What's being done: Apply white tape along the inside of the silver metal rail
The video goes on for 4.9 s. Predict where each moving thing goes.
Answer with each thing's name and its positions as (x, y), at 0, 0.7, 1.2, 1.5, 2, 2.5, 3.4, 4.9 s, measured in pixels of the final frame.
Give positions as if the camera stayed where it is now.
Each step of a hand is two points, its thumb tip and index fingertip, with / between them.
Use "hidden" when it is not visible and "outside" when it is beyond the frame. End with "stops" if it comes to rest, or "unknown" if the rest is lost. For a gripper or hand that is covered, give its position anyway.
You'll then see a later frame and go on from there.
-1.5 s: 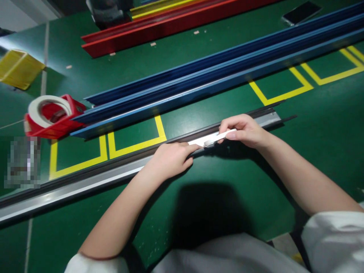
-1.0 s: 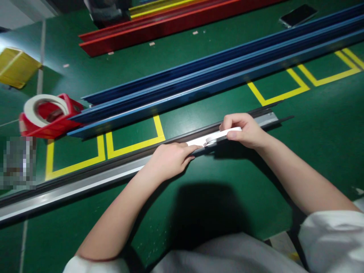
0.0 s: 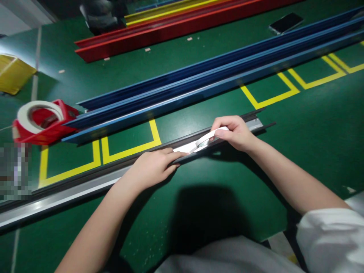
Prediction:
thin white tape roll: (213, 136) (214, 138) (214, 139) (214, 139) (214, 139) (214, 140) (218, 139) (230, 134)
left hand: (177, 163)/(188, 154) (181, 162)/(194, 153) (183, 161)/(196, 152) (184, 161)/(197, 151) (186, 161)/(197, 152) (190, 159)/(196, 153) (193, 159)/(200, 151) (203, 154)/(203, 151)
right hand: (213, 134)/(211, 139) (213, 138)/(214, 140) (212, 141)/(214, 142) (211, 143)/(214, 143) (212, 143)/(215, 144) (216, 141)/(212, 144) (216, 143)/(218, 142) (228, 139)/(229, 139)

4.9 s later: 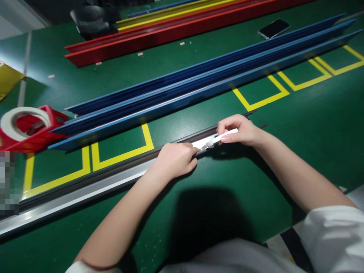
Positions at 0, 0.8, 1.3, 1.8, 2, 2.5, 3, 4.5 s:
thin white tape roll: (222, 137) (220, 139) (222, 138) (223, 138) (221, 138) (226, 133) (231, 129) (247, 130)
left hand: (196, 157)/(197, 154) (195, 158)/(203, 150) (196, 158)/(201, 150) (199, 157)/(205, 149) (200, 158)/(205, 148) (203, 158)/(203, 151) (212, 155)/(212, 148) (217, 149)/(223, 143)
right hand: (220, 142)/(222, 142) (224, 139)/(217, 143) (221, 139)/(229, 138) (225, 140)/(229, 139) (218, 139)/(225, 139) unknown

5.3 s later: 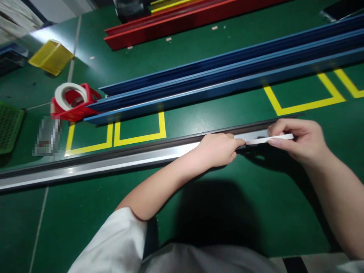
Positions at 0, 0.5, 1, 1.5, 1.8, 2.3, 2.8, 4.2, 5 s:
thin white tape roll: (270, 140) (272, 139) (279, 137) (282, 137) (283, 136) (285, 135) (290, 132) (307, 129) (314, 129)
left hand: (236, 150)/(243, 146) (235, 150)/(244, 144) (239, 149)/(247, 143) (241, 149)/(251, 143) (244, 149)/(253, 143) (244, 148)/(252, 143) (245, 149)/(252, 143) (251, 148)/(262, 143) (261, 146)/(269, 140)
right hand: (266, 142)/(275, 142) (280, 141)/(275, 138) (280, 139)/(278, 138) (280, 140)/(282, 139) unknown

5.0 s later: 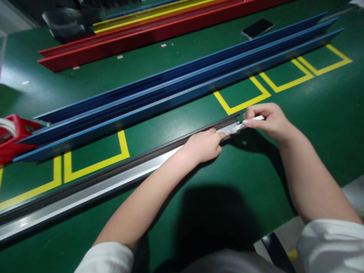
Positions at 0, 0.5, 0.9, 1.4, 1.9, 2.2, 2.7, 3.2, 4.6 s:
thin white tape roll: (250, 123) (251, 122) (252, 122) (252, 123) (254, 121) (256, 121) (258, 119) (260, 119) (263, 119)
left hand: (219, 145)/(226, 138) (220, 145)/(224, 138) (219, 145)/(225, 138) (223, 145)/(226, 137) (223, 144)/(227, 136) (225, 142)/(229, 136) (228, 141)/(232, 134) (230, 139)/(234, 133) (237, 138)/(241, 128)
right hand: (242, 124)/(256, 126) (244, 121)/(254, 125) (249, 119)/(254, 124) (249, 119)/(255, 124) (248, 120)/(253, 125) (249, 119)/(253, 124) (248, 120)/(254, 123) (249, 119)/(256, 122) (253, 124)/(261, 125)

